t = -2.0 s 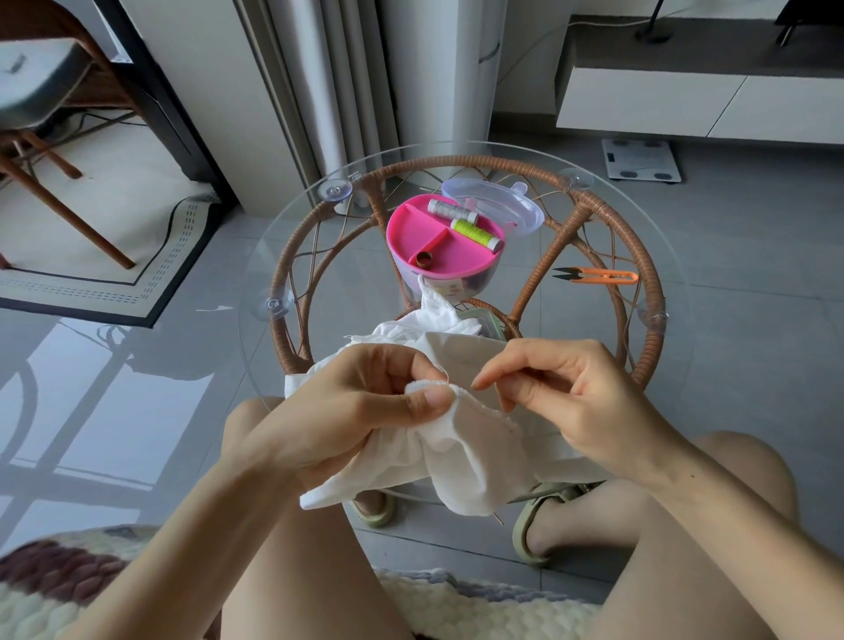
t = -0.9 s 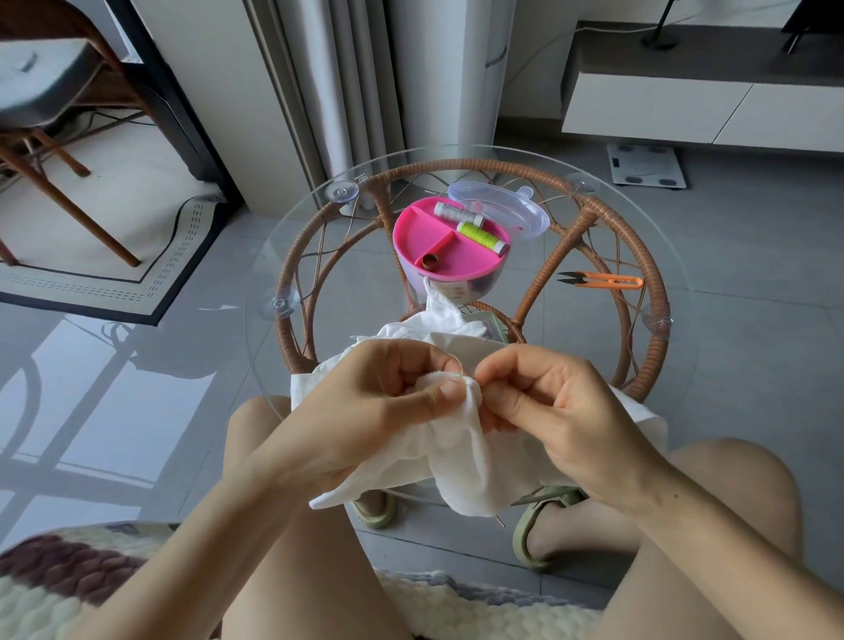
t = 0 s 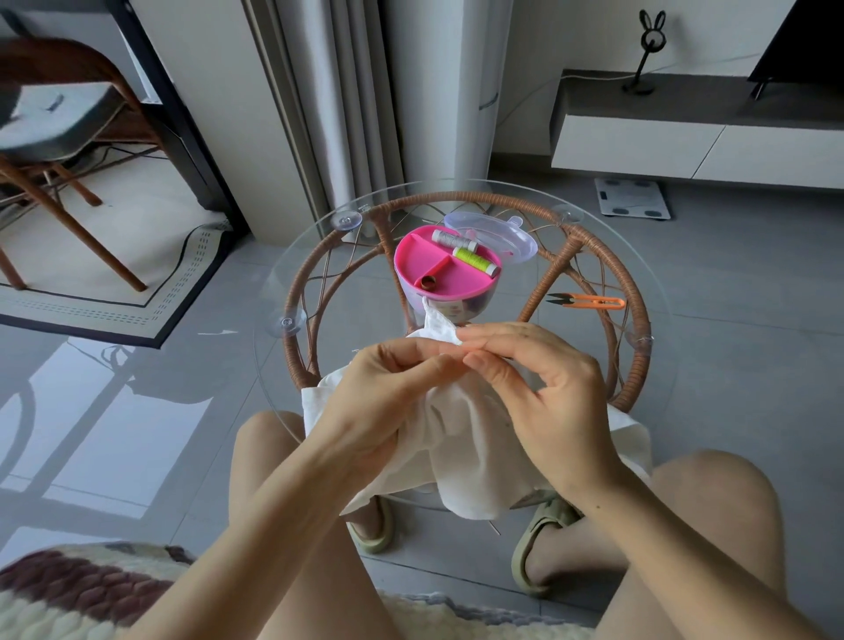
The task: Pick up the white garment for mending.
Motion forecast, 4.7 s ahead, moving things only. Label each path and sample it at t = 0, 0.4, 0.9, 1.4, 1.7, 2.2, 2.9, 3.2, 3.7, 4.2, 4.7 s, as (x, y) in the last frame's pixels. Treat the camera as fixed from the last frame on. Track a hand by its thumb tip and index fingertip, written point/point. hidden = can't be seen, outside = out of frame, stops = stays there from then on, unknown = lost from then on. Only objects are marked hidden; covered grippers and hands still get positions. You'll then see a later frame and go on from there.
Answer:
white garment: (458, 429) (463, 426) (459, 422) (459, 422) (459, 422) (480, 427) (467, 436) (467, 436) (463, 439) stops
sewing needle with white thread: (462, 348) (585, 299) (571, 290) (483, 294) (509, 270) (648, 187) (459, 392) (517, 319) (484, 318) (466, 403) (474, 408)
left hand: (468, 361)/(480, 367) (464, 356)/(472, 356) (446, 280)/(454, 281) (500, 253)/(501, 251) (464, 279)/(463, 277) (488, 410)/(468, 406) (450, 418)/(452, 416) (472, 426)/(458, 418) (457, 421)/(456, 424) stops
right hand: (469, 349)/(459, 330) (546, 328)/(524, 340) (604, 280)/(580, 306) (480, 305)/(459, 311) (523, 278)/(503, 226) (609, 220)/(611, 217) (459, 399)/(449, 394) (532, 318)/(520, 332) (478, 321)/(482, 308) (480, 399)/(467, 404) (484, 401)/(471, 408)

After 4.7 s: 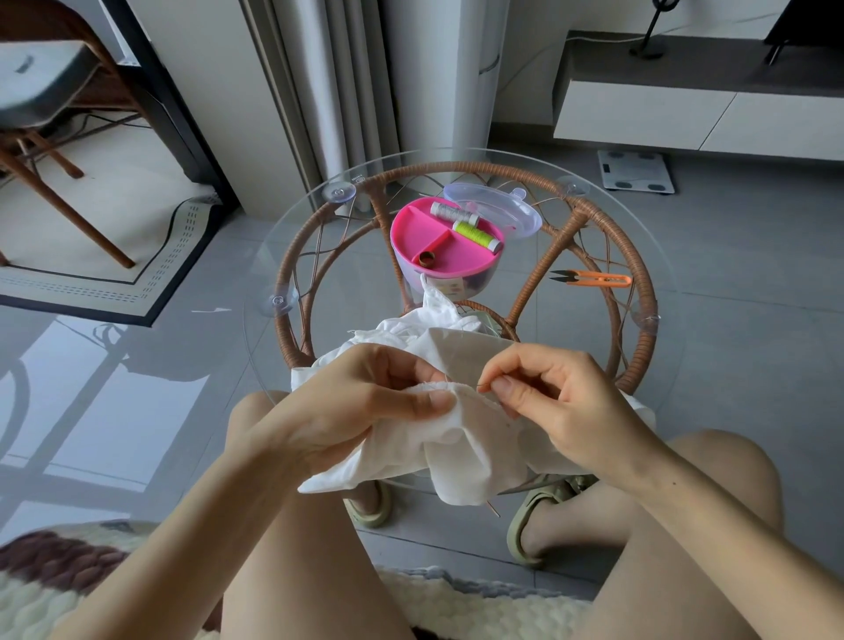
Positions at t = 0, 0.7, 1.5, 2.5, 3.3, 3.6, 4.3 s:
white garment: (458, 425) (458, 428) (462, 418) (464, 418) (464, 418) (493, 422) (502, 423)
sewing needle with white thread: (475, 391) (468, 384) (461, 354) (582, 263) (488, 267) (576, 235) (555, 288)
left hand: (452, 409)/(456, 411) (459, 408)/(463, 411) (462, 361)/(467, 371) (451, 237)/(452, 245) (464, 276)/(462, 288) (493, 392)/(486, 385) (456, 423)/(454, 412)
right hand: (485, 383)/(472, 390) (475, 380)/(467, 390) (466, 361)/(447, 342) (592, 253)/(579, 268) (517, 251)/(500, 276) (589, 217)/(571, 240) (557, 297)/(545, 294)

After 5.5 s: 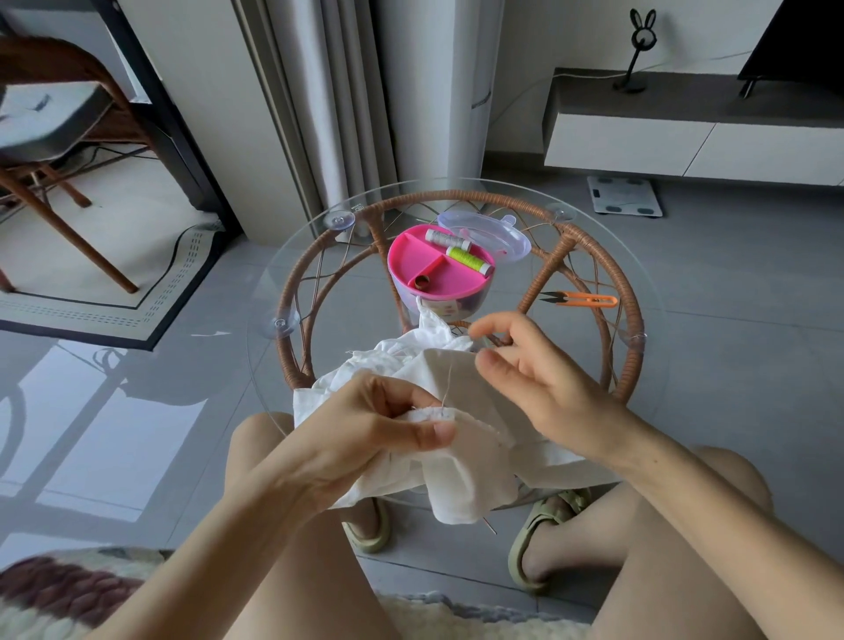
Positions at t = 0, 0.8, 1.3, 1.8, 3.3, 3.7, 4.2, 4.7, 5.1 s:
white garment: (464, 429) (449, 440) (450, 439) (453, 439) (458, 433) (455, 426) (442, 433) (442, 433) (474, 437)
sewing needle with white thread: (475, 343) (453, 407) (454, 409) (451, 408) (464, 368) (570, 306) (509, 308) (471, 298) (541, 261)
left hand: (468, 449)/(460, 440) (446, 430)/(449, 433) (445, 430)/(454, 431) (460, 425)/(457, 429) (468, 379)/(473, 385) (460, 367)/(459, 364) (472, 298)/(477, 314) (454, 286)/(465, 314) (486, 420)/(463, 412)
right hand: (471, 349)/(464, 343) (458, 404)/(447, 416) (457, 407)/(448, 417) (456, 407)/(441, 409) (470, 363)/(463, 366) (566, 316)/(555, 325) (515, 311)/(508, 324) (471, 319)/(467, 307) (543, 267)/(531, 268)

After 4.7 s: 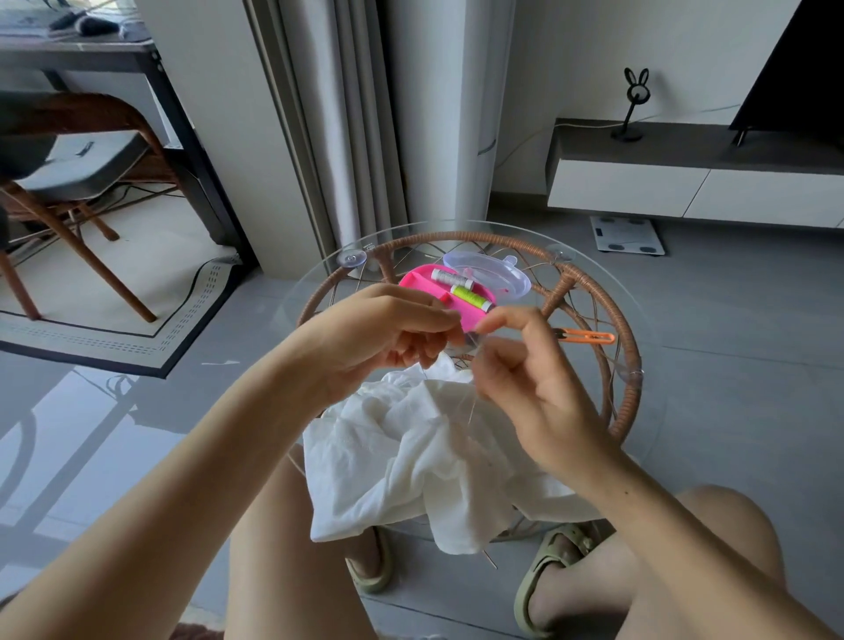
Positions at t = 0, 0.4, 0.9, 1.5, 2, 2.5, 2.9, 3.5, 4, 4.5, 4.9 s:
white garment: (435, 459) (474, 465) (473, 455) (463, 463) (458, 464) (455, 475) (457, 474) (455, 473) (458, 470) (463, 458) (452, 457)
sewing needle with white thread: (472, 337) (535, 304) (576, 288) (471, 421) (474, 412) (463, 457) (463, 459) (464, 445) (463, 427) (600, 346) (480, 364)
left hand: (457, 325)/(467, 351) (487, 450)/(466, 443) (455, 477)/(450, 471) (464, 491)/(452, 476) (458, 487)/(452, 474) (453, 480)/(451, 471) (453, 487)/(454, 475) (469, 483)/(460, 463) (486, 436)/(478, 434) (462, 417)/(459, 414) (462, 362)/(469, 366)
right hand: (472, 356)/(468, 345) (537, 310)/(526, 310) (581, 293)/(572, 297) (477, 409)/(476, 422) (479, 412)/(469, 414) (468, 449)/(463, 458) (466, 457)/(460, 465) (473, 443)/(457, 446) (470, 433)/(456, 424) (585, 368)/(567, 374) (501, 370)/(484, 373)

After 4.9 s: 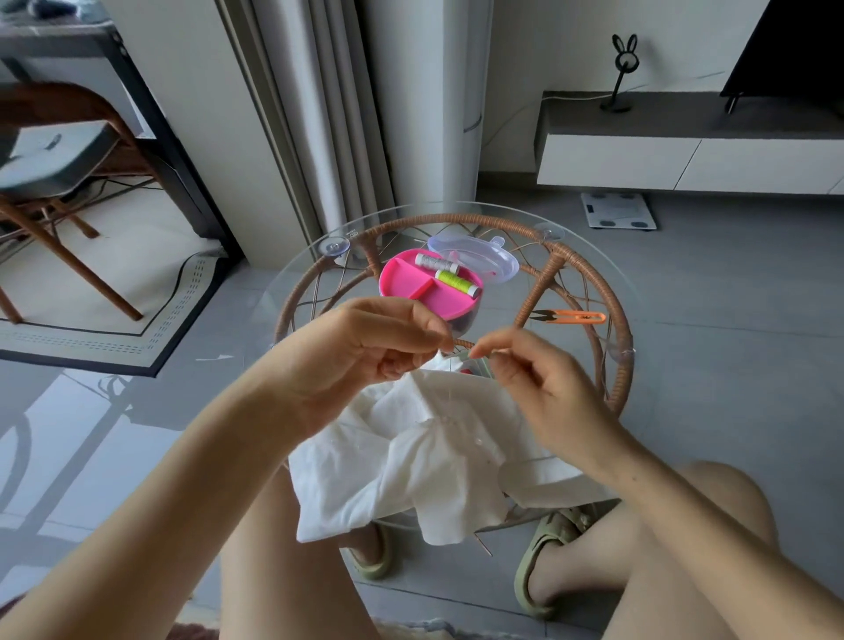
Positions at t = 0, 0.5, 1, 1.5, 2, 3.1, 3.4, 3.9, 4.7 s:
white garment: (435, 455) (435, 455) (473, 449) (462, 444) (458, 465) (445, 459) (454, 452) (462, 446) (448, 466)
sewing needle with white thread: (464, 351) (464, 348) (609, 256) (488, 382) (458, 427) (474, 414) (497, 366) (496, 365) (459, 444)
left hand: (441, 352)/(449, 356) (444, 356)/(448, 357) (482, 450)/(468, 448) (460, 466)/(456, 465) (464, 467)/(456, 467) (447, 389)/(433, 435) (472, 485)/(450, 495) (466, 475)/(462, 473) (454, 463)/(442, 474)
right hand: (485, 356)/(468, 360) (477, 362)/(463, 306) (591, 290)/(580, 296) (493, 387)/(469, 376) (465, 411)/(462, 425) (482, 408)/(481, 426) (501, 365)/(499, 372) (495, 358)/(490, 364) (467, 438)/(455, 448)

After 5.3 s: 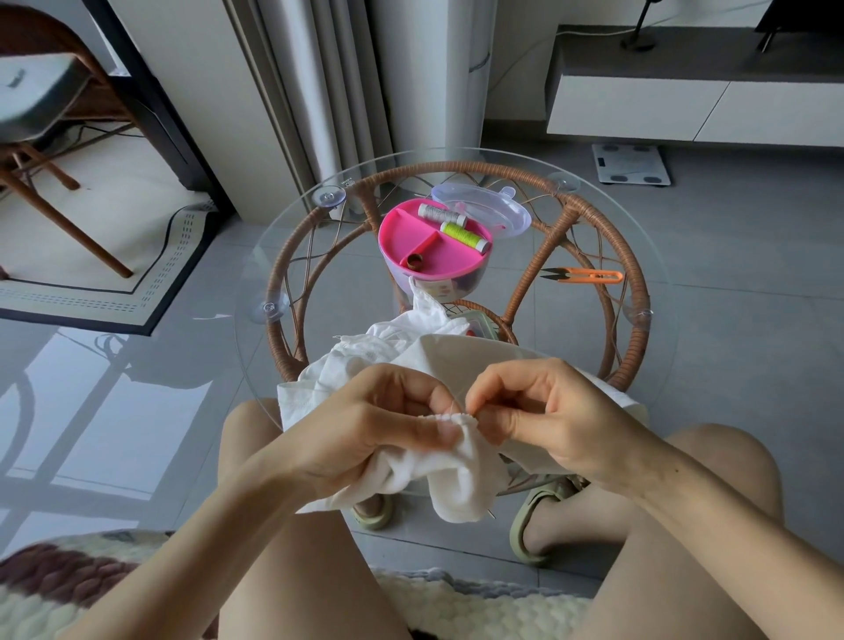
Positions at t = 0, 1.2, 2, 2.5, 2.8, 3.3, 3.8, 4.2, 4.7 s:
white garment: (455, 442) (452, 435) (457, 419) (455, 423) (455, 423) (455, 423) (489, 426) (487, 421) (457, 443)
sewing needle with white thread: (467, 414) (472, 373) (602, 290) (582, 273) (474, 326) (479, 282) (568, 217) (548, 210) (442, 397)
left hand: (461, 442)/(462, 451) (470, 386)/(474, 391) (469, 362)/(474, 370) (422, 298)/(424, 298) (468, 262)/(486, 293) (445, 283)/(453, 312) (493, 413)/(464, 415) (469, 438)/(451, 452) (465, 455)/(448, 459)
right hand: (466, 419)/(457, 428) (477, 392)/(466, 376) (566, 320)/(554, 327) (600, 264)/(595, 288) (488, 322)/(476, 330) (503, 289)/(476, 256) (568, 219)/(552, 226) (560, 206)/(551, 212) (448, 404)/(431, 397)

